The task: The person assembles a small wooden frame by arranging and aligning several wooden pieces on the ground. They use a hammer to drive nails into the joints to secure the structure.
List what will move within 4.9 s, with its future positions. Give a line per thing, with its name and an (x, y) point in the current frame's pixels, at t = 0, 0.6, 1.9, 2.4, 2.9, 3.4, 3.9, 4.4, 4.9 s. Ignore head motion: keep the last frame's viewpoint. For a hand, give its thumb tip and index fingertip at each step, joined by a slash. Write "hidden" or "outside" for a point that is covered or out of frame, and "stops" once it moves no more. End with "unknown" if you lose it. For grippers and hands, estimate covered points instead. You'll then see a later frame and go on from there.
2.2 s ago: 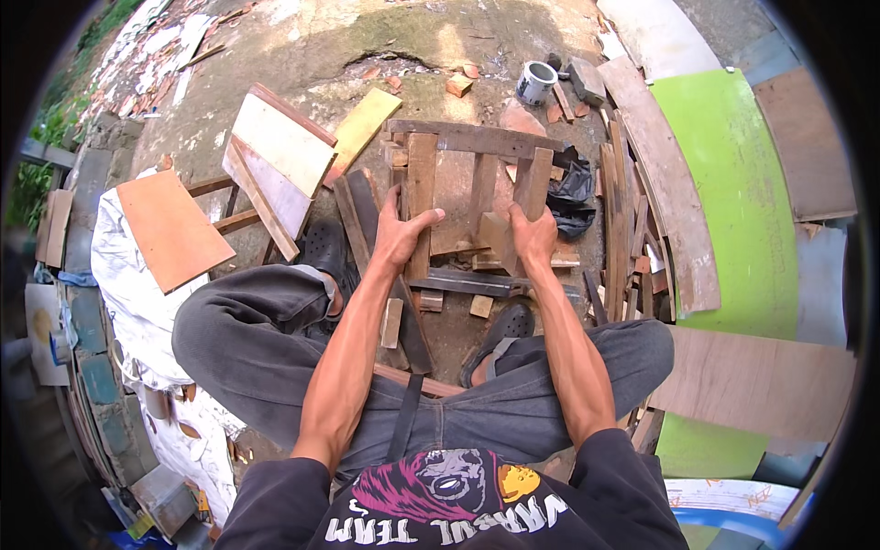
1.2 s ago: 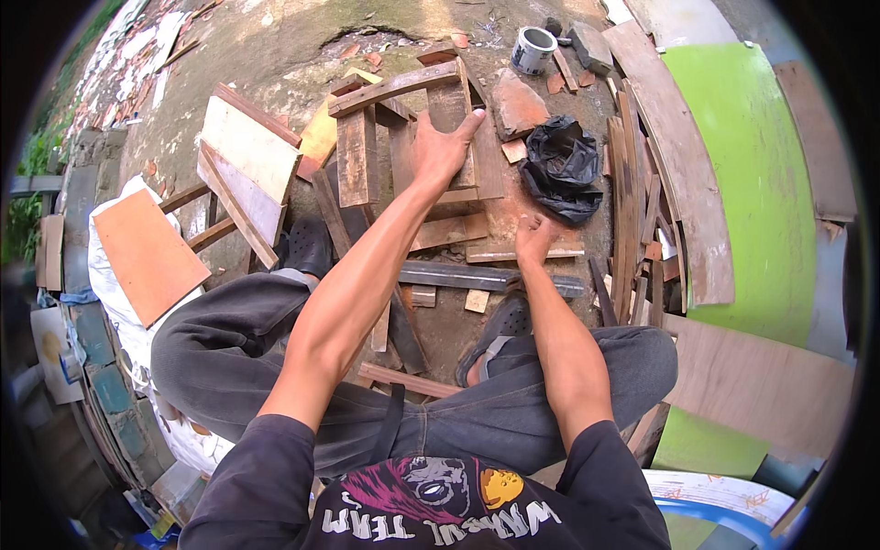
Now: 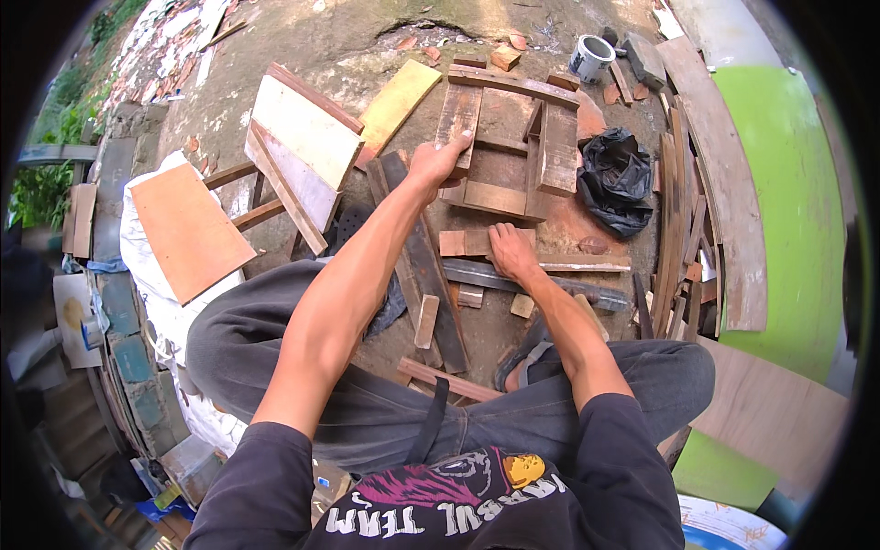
small wooden frame: (509, 140) (498, 164) (499, 180) stops
short brown wooden plank: (484, 243) (571, 240) (681, 237) (648, 225) (513, 223) (499, 210) stops
left hand: (471, 135)/(463, 155) (464, 156)/(461, 174) (455, 183)/(413, 167) (536, 177)/(542, 200) (461, 168)/(461, 170) (440, 192)/(435, 196) (437, 192)/(427, 194) (444, 194)/(429, 191) (444, 200)/(424, 181)
right hand: (494, 252)/(492, 234) (580, 262)/(599, 231) (655, 225)/(685, 225) (650, 214)/(638, 206) (561, 211)/(556, 198) (549, 195)/(558, 184) (543, 205)/(558, 194) (546, 205)/(546, 199) (545, 211)/(554, 197)

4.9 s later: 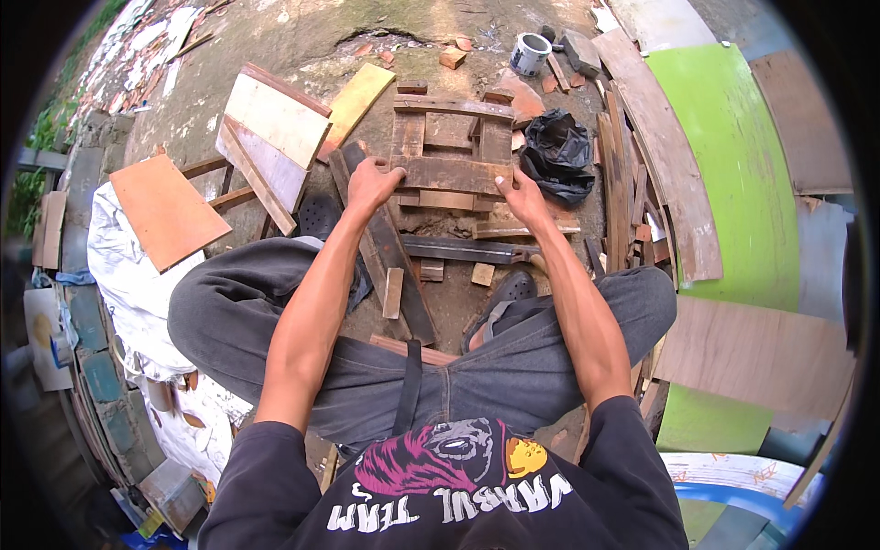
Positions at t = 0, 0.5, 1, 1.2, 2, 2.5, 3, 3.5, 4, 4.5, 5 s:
short brown wooden plank: (451, 175) (449, 176) (448, 177) (448, 177) (448, 179) (447, 178) (448, 180) (446, 175) (487, 154) (448, 178) (449, 173)
left hand: (403, 175)/(384, 162) (389, 197)/(399, 154) (389, 196)/(398, 154) (389, 196)/(398, 153) (386, 196)/(397, 154) (387, 169)/(386, 179) (393, 173)/(388, 185) (397, 169)/(385, 173) (464, 200)/(451, 164) (406, 182)/(406, 167) (399, 166)/(386, 158)
right hand: (494, 179)/(501, 169) (497, 203)/(504, 162) (499, 201)/(505, 163) (498, 202)/(505, 163) (497, 207)/(507, 166) (510, 199)/(506, 185) (505, 195)/(505, 185) (467, 196)/(461, 155) (466, 159)/(469, 165) (499, 165)/(502, 164) (497, 171)/(504, 172)

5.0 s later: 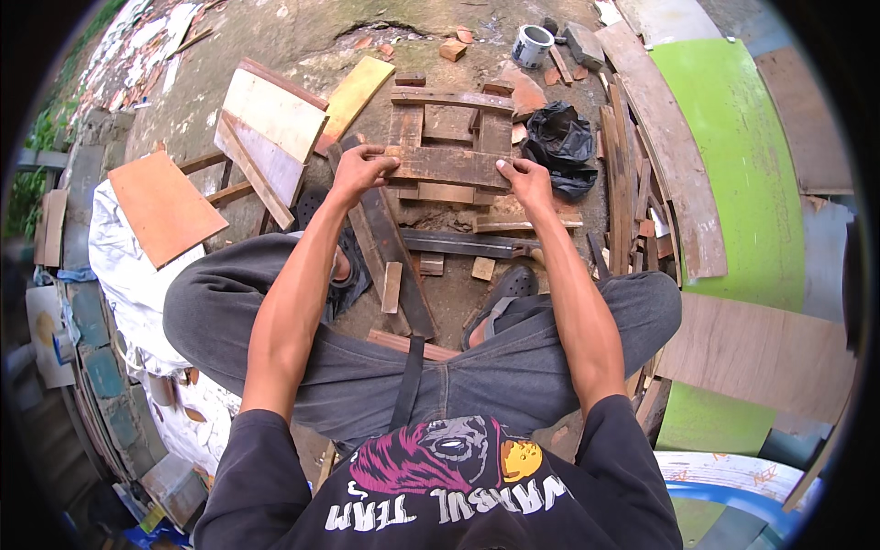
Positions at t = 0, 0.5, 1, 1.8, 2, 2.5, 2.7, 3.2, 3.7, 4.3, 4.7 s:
short brown wooden plank: (448, 166) (447, 166) (447, 167) (450, 165) (453, 164) (450, 164) (446, 157) (484, 142) (443, 165) (453, 164) (453, 165)
left hand: (397, 159)/(385, 151) (391, 161)/(387, 158) (389, 167)/(380, 161) (390, 167)/(386, 163) (391, 166)/(385, 161) (394, 167)/(386, 160) (379, 147)/(375, 151) (476, 188)/(459, 148) (401, 162)/(407, 154) (410, 162)/(387, 146) (410, 162)/(390, 158)
right hand: (497, 163)/(505, 165) (496, 163)/(509, 163) (496, 167)/(509, 159) (504, 177)/(510, 162) (504, 177)/(511, 163) (480, 188)/(482, 144) (476, 182)/(474, 139) (476, 150)/(500, 155) (494, 160)/(505, 164) (498, 173)/(516, 171) (499, 174)/(513, 177)

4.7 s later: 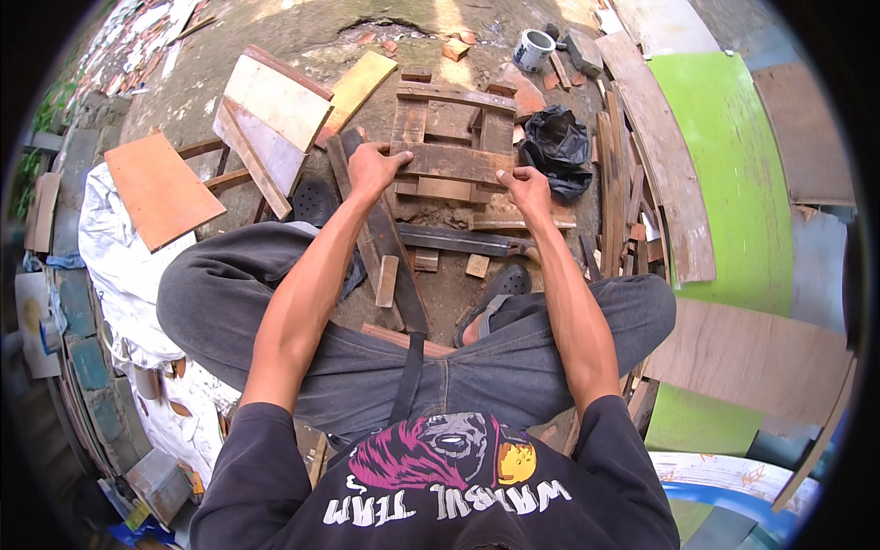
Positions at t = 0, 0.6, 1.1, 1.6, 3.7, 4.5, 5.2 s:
small oblong wooden block: (386, 280) (386, 280) (386, 280) (386, 280) (385, 287) (452, 289) (455, 289)
left hand: (412, 156)/(391, 151) (400, 157)/(383, 153) (405, 183)/(393, 134) (399, 183)/(396, 141) (384, 249)/(359, 261) (384, 244)/(360, 250) (385, 228)/(359, 234)
right hand: (498, 173)/(511, 176) (496, 171)/(511, 169) (484, 195)/(513, 148) (490, 193)/(509, 155) (374, 298)/(406, 280) (451, 286)/(457, 277) (421, 289)/(440, 271)

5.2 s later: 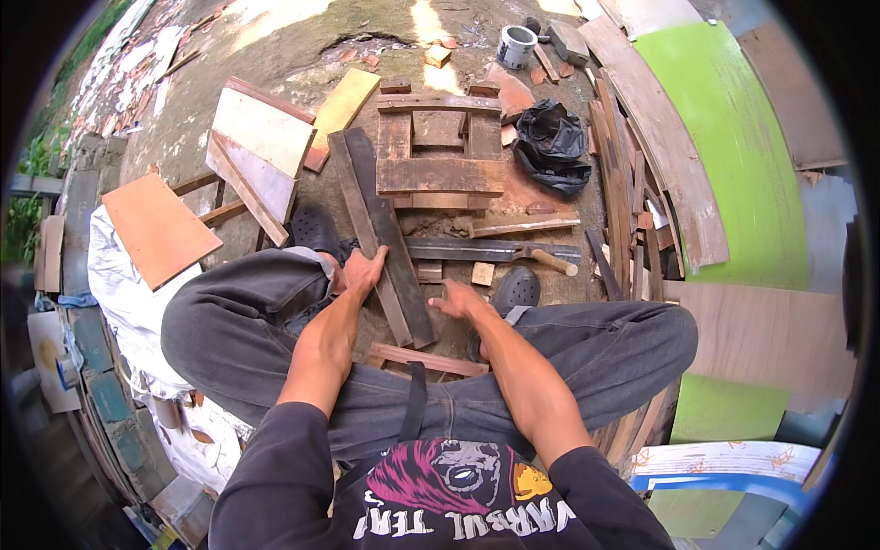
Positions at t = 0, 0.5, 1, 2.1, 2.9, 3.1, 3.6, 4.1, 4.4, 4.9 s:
long dark wooden beam: (381, 236) (389, 227) (406, 198) (410, 199) (412, 203) (410, 204) (409, 211) (413, 217) (411, 216) (418, 200)
left hand: (386, 245)/(362, 253) (379, 209)/(374, 237) (415, 189)/(417, 206) (372, 190)/(376, 203) (390, 209)/(384, 215) (392, 207)/(389, 214) (388, 203)/(391, 212) (394, 206)/(387, 215) (383, 217)/(388, 216) (372, 188)/(387, 199)
right hand: (428, 303)/(446, 283) (426, 277)/(456, 235) (491, 243)/(496, 212) (511, 219)/(510, 198) (500, 229)/(514, 188) (500, 237)/(514, 189) (506, 239)/(512, 209) (510, 246)/(509, 226) (507, 260)/(514, 204) (515, 228)/(519, 186)

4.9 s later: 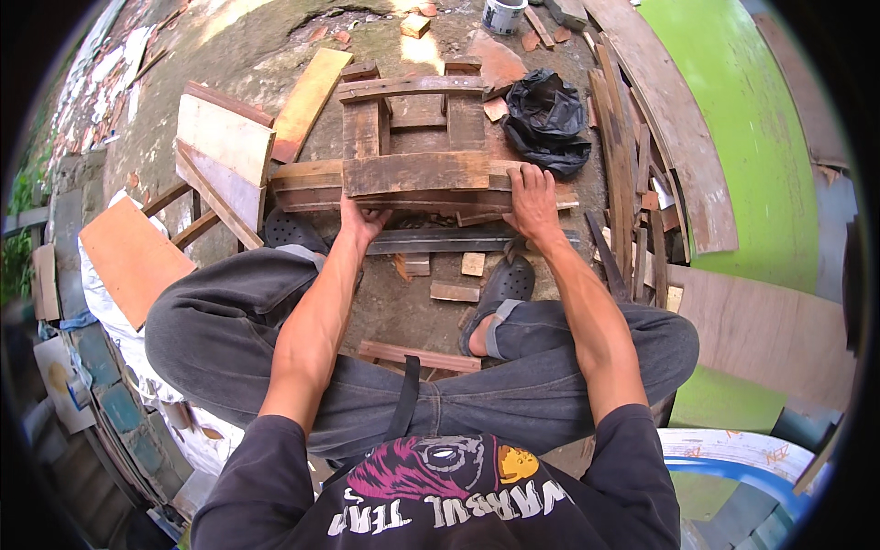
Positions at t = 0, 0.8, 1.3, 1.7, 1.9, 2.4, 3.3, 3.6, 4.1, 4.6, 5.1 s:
small oblong wooden block: (455, 293) (455, 293) (455, 293) (453, 291) (453, 286) (483, 212) stops
left hand: (350, 178)/(369, 185) (351, 182)/(362, 190) (359, 182)/(364, 190) (381, 194)/(391, 213) (400, 201)/(403, 219) (438, 195)/(434, 193) (433, 157)/(435, 166) (441, 158)/(440, 166) (446, 157)/(438, 163) (441, 157)/(437, 167) (466, 185)/(438, 195)
right hand: (508, 214)/(511, 169) (512, 206)/(513, 170) (512, 197)/(516, 167) (460, 300)/(461, 281) (466, 290)/(465, 274) (500, 227)/(505, 206) (487, 223)/(493, 202) (494, 221)/(501, 200) (492, 215)/(498, 195) (487, 215)/(496, 195) (480, 218)/(495, 196)

